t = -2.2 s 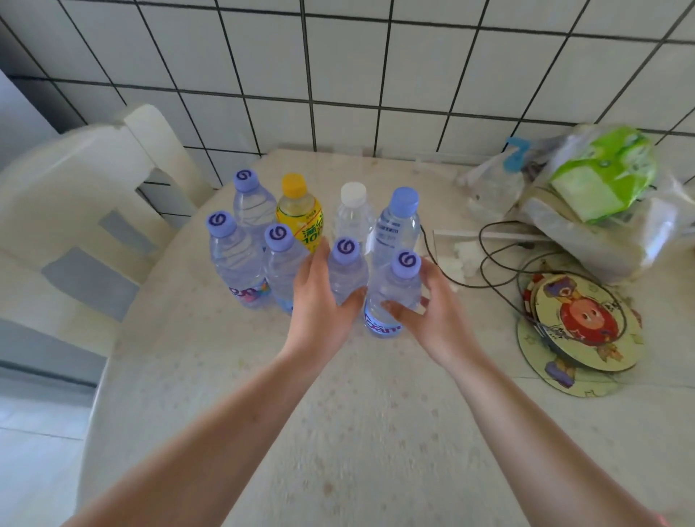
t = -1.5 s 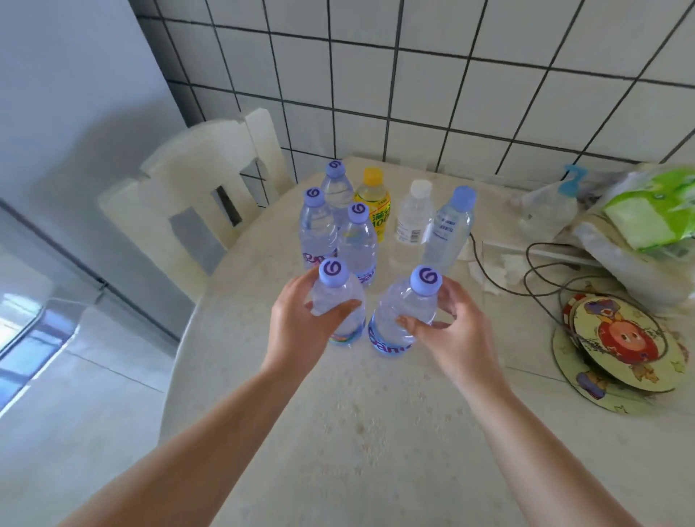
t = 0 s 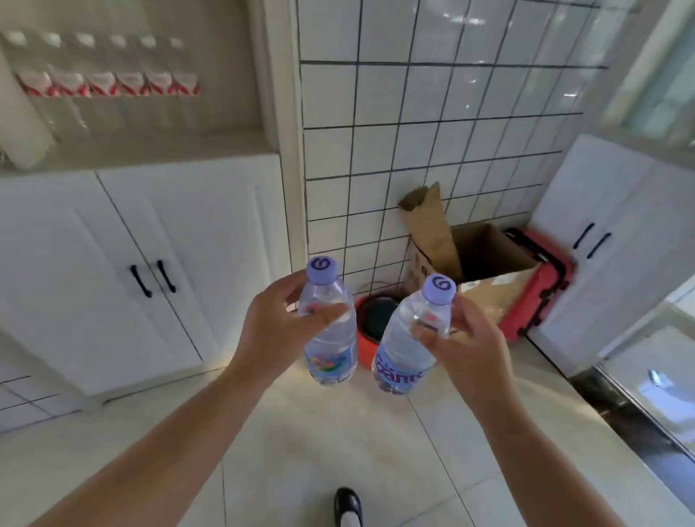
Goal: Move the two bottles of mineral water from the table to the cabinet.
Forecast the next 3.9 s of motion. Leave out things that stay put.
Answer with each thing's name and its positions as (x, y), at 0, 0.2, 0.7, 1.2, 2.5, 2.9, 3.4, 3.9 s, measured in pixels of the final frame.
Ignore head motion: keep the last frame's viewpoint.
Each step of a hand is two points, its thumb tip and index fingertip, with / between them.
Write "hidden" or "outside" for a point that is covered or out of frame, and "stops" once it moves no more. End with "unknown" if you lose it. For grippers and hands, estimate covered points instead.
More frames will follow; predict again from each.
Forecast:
purple-capped Ganten water bottle: (327, 323) (272, 269) (154, 172) (65, 104) (56, 108) (60, 114) (43, 106) (37, 103)
purple-capped Ganten water bottle: (413, 336) (352, 273) (227, 181) (118, 103) (99, 108) (105, 116) (87, 110) (79, 106)
left hand: (343, 307)/(337, 282) (278, 252)/(272, 232) (155, 149)/(144, 139) (63, 83)/(54, 69) (61, 98)/(25, 93) (84, 138)/(53, 114) (71, 121)/(37, 106) (70, 116)/(28, 108)
right hand: (410, 329)/(424, 302) (345, 261)/(358, 236) (221, 172)/(225, 152) (115, 97)/(111, 75) (107, 130)/(105, 96) (113, 141)/(115, 114) (87, 134)/(100, 111) (79, 129)/(94, 110)

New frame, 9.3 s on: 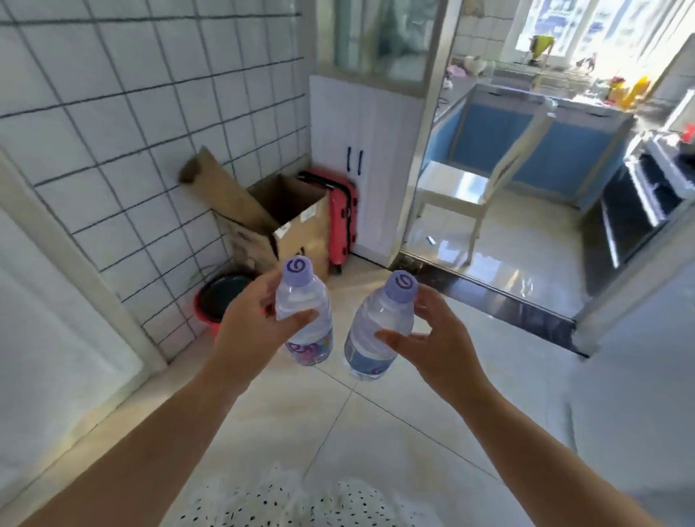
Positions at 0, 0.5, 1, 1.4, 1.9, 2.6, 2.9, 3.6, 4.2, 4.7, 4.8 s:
purple-capped Ganten water bottle: (303, 312) outside outside outside outside outside outside outside outside outside hidden
purple-capped Ganten water bottle: (381, 326) (96, 286) outside outside outside outside outside outside outside stops
left hand: (320, 312)/(308, 276) outside outside outside outside outside outside outside outside outside outside
right hand: (373, 336)/(397, 288) (77, 281)/(79, 246) outside outside outside outside outside outside outside outside outside

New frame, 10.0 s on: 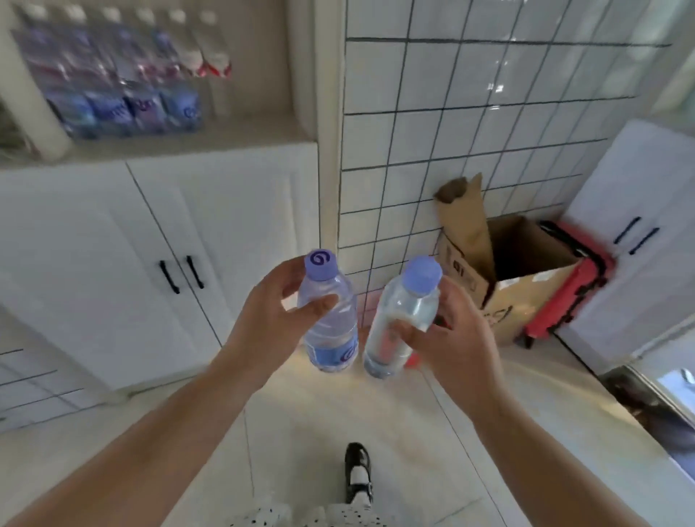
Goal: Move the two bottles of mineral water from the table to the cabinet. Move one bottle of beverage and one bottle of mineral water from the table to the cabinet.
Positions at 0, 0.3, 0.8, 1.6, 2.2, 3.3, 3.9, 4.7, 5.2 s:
purple-capped Ganten water bottle: (327, 312) (265, 215) (216, 124) (206, 99) (208, 109) (210, 110) (219, 116) (219, 116) hidden
clear water bottle with plain blue cap: (400, 318) (330, 224) (282, 141) (247, 116) (249, 129) (247, 123) (251, 124) (251, 124) hidden
left hand: (333, 296)/(327, 264) (264, 182)/(255, 153) (215, 75)/(206, 60) (204, 53)/(198, 46) (205, 59)/(194, 56) (230, 110)/(194, 80) (222, 111)/(194, 88) (302, 180)/(307, 161) outside
right hand: (388, 326)/(412, 275) (317, 201)/(330, 160) (264, 101)/(268, 66) (225, 66)/(226, 40) (236, 103)/(234, 77) (237, 108)/(236, 77) (234, 107)/(244, 81) (325, 205)/(343, 197) outside

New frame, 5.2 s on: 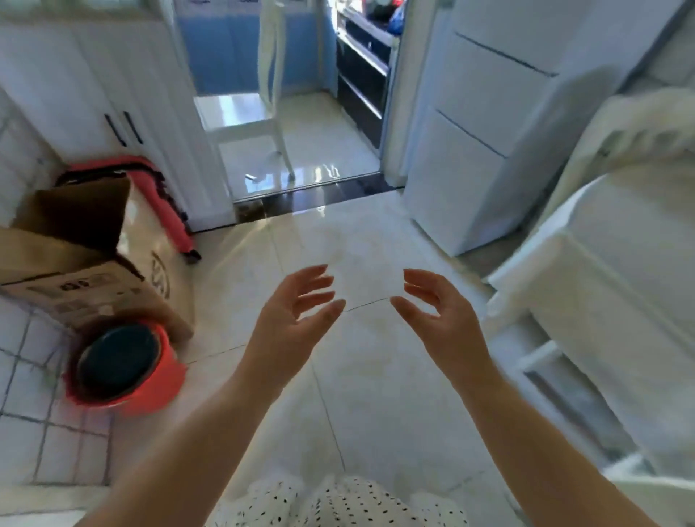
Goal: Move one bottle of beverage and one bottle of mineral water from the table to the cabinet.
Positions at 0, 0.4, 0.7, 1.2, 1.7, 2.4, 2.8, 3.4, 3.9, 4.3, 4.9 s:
yellow beverage bottle: hidden outside outside outside outside outside outside (548, 129) (404, 174) (287, 302) hidden
clear water bottle with white cap: hidden outside outside outside outside outside outside (607, 121) (429, 152) (300, 242) outside
left hand: (348, 304)/(334, 266) (561, 251)/(552, 224) (623, 193)/(633, 169) outside outside outside outside (565, 132)/(547, 107) (432, 166)/(388, 156) (316, 272)/(243, 287) unknown
right hand: (390, 297)/(403, 267) (604, 270)/(619, 259) (678, 220)/outside outside outside outside outside (607, 115)/(616, 101) (438, 162)/(431, 125) (315, 252)/(277, 214) outside

